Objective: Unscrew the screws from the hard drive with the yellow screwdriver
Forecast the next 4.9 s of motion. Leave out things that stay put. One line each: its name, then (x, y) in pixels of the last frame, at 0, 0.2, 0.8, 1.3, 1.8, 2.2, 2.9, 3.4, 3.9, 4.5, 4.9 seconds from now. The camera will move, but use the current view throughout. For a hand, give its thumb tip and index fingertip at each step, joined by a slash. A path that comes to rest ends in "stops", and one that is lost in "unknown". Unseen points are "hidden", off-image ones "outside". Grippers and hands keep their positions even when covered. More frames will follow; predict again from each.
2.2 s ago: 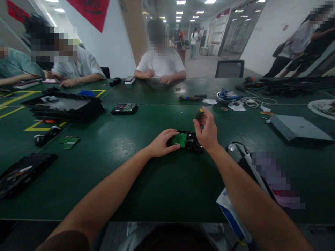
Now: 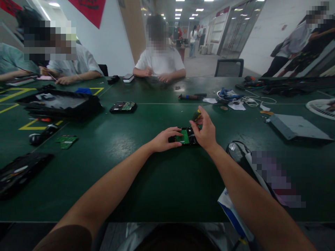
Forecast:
right hand: (192, 122)/(200, 106) (192, 123)/(198, 106) (191, 123)/(198, 106) (191, 123)/(197, 107) (191, 123)/(197, 107) (190, 125)/(193, 108) (192, 124)/(196, 106) (191, 124)/(195, 107) stops

